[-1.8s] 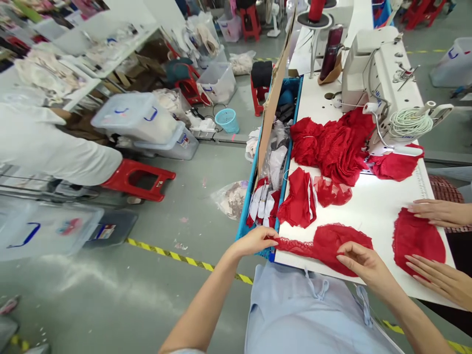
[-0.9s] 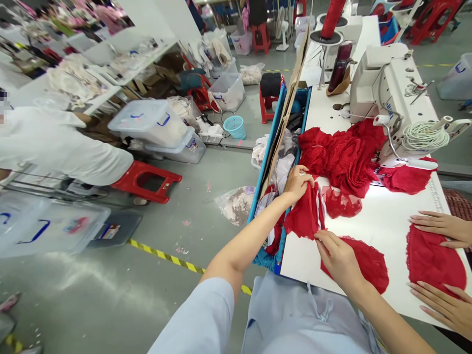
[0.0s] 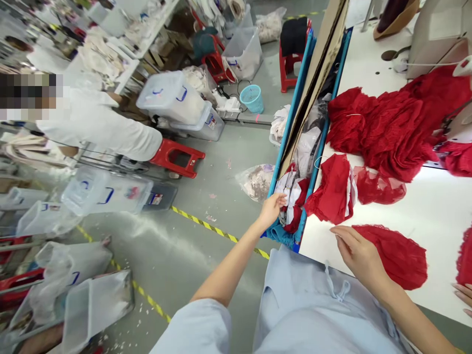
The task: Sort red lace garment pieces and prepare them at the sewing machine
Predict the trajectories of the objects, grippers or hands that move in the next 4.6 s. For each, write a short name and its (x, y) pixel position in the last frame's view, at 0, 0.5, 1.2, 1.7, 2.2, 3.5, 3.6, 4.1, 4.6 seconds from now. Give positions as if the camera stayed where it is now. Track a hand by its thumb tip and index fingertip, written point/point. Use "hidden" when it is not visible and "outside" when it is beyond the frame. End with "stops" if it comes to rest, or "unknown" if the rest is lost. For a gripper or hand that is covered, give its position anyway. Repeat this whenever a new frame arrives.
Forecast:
red and white fabric bundle: (296, 205) (295, 204) (290, 216) (382, 230) outside outside outside outside outside
left hand: (279, 203)/(289, 197) (297, 212)/(291, 203) (295, 220)/(298, 215) (325, 237)/(329, 212) (381, 257)/(381, 237) (397, 251)/(400, 236) (406, 254)/(407, 237) (461, 271)/(453, 280) (468, 266)/(435, 250)
right hand: (339, 236)/(328, 231) (329, 253)/(319, 252) (329, 253)/(319, 251) (358, 234)/(346, 222) (418, 252)/(414, 237) (460, 259)/(444, 243) (468, 256)/(453, 243) outside/(458, 248) (449, 272)/(416, 245)

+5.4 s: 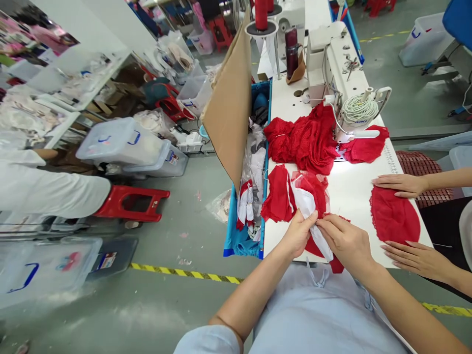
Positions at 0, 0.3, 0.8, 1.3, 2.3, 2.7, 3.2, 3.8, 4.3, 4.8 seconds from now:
red and white fabric bundle: (313, 214) (306, 218) (310, 222) (350, 202) (339, 209) stops
stack of red lace pieces with white layer: (278, 195) (278, 195) (278, 195) (278, 192) (284, 199) (287, 201) (293, 193) (324, 207) (310, 213) (305, 203)
white string tie: hidden hidden hidden hidden (266, 178) (266, 178) (266, 178) (268, 177) (292, 202) (250, 202)
left hand: (322, 210)/(320, 202) (318, 210)/(318, 205) (321, 217)/(324, 213) (295, 188)/(270, 179) (282, 197)/(282, 198) (285, 201)/(283, 193) (290, 203)/(293, 198) (275, 189)/(276, 184) (289, 200)/(290, 202) (251, 203)/(261, 202)
right hand: (323, 222)/(315, 222) (317, 224)/(314, 231) (319, 230)/(320, 224) (350, 211)/(354, 210) (287, 194)/(288, 200) (287, 194)/(293, 190) (288, 192)/(288, 198) (315, 194)/(315, 195) (297, 205)/(297, 203) (291, 212)/(292, 210)

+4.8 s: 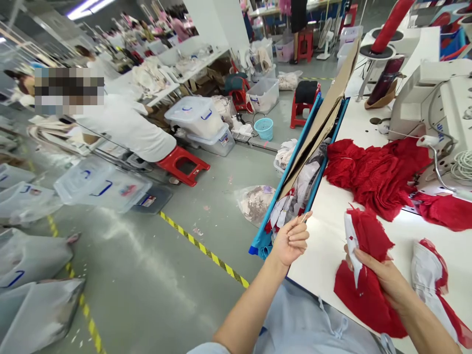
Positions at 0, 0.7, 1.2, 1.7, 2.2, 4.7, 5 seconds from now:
stack of red lace pieces with white layer: (366, 248) (324, 264) (305, 237) (299, 223) (294, 214) (298, 221) (298, 221)
white string tie: (304, 218) (305, 235) (326, 245) hidden hidden hidden hidden
left hand: (306, 220)/(315, 223) (301, 228)/(312, 234) (320, 257)/(310, 239) unknown
right hand: (348, 251)/(345, 247) (335, 284)/(326, 272) (318, 250)/(317, 227) (317, 301)/(304, 266) (408, 341)/(392, 316) unknown

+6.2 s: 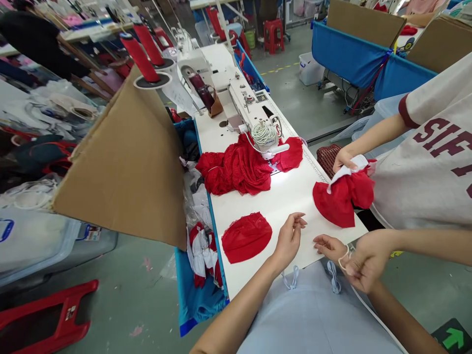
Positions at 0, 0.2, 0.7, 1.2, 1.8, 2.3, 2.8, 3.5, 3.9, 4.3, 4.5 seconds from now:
red and white fabric bundle: (354, 179) (354, 179) (306, 204) (288, 202) (292, 198) (289, 193) (287, 200) stops
sheer red lace panel: hidden hidden hidden hidden hidden hidden (291, 209) (289, 213) (293, 231) (301, 229) (306, 244)
left hand: (299, 223)/(304, 216) (300, 216)/(301, 211) (289, 224)/(286, 210) (264, 209)/(270, 198) (282, 208)/(287, 205) (290, 196)/(296, 197) (289, 205)/(286, 212) (274, 199)/(284, 198) (276, 208)/(283, 210) (284, 225)/(283, 224) (286, 244)/(290, 242)
right hand: (314, 246)/(314, 243) (312, 245)/(312, 243) (310, 218)/(313, 211) (300, 211)/(302, 210) (304, 208)/(309, 214) (302, 203)/(303, 197) (297, 213)/(298, 214) (306, 219)/(308, 216) (308, 217)/(305, 215) (318, 219)/(317, 218) (321, 228)/(321, 226)

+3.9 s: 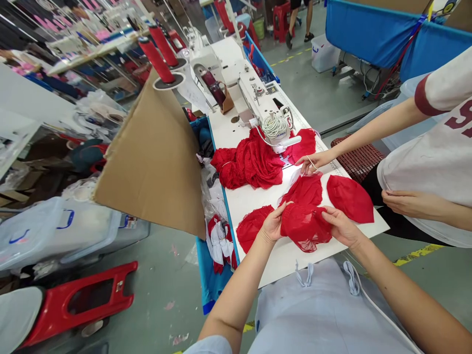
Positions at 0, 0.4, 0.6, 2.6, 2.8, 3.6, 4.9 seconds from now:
sheer red lace panel: (306, 224) (314, 222) (320, 238) (368, 254) (339, 221) (327, 228) (318, 239)
left hand: (288, 202)/(295, 204) (296, 218)/(296, 218) (298, 237)/(302, 235) (310, 239)/(308, 243) (298, 225)/(307, 217) (326, 215)/(318, 222) (321, 224)/(323, 226)
right hand: (322, 210)/(318, 208) (332, 213)/(331, 212) (336, 222)/(336, 221) (388, 233)/(383, 226) (357, 211)/(355, 209) (339, 218)/(337, 213) (345, 217)/(339, 214)

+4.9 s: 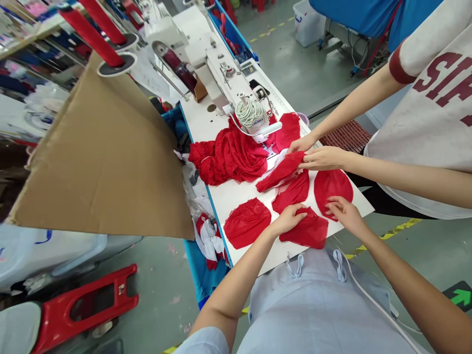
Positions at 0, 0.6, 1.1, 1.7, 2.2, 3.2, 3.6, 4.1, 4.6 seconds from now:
sheer red lace panel: (306, 228) (300, 228) (301, 225) (312, 221) (319, 218) (318, 215) (316, 214) (322, 216) (324, 218)
red fabric cup piece: (333, 190) (328, 193) (325, 202) (312, 217) (321, 220) (329, 222) hidden hidden (343, 221)
left hand: (308, 213)/(311, 214) (307, 213)/(306, 215) (308, 216)/(308, 218) (314, 217)/(318, 219) (320, 215)/(318, 218) (320, 214)/(318, 217) (318, 216)/(316, 218) (323, 217)/(319, 220) (327, 214)/(324, 216)
right hand: (333, 203)/(326, 201) (317, 203)/(320, 207) (325, 203)/(319, 208) (324, 211)/(320, 206) (330, 212)/(324, 205) (331, 225)/(328, 225) (333, 226)/(335, 232) (338, 229)/(342, 235) (348, 226)/(348, 226)

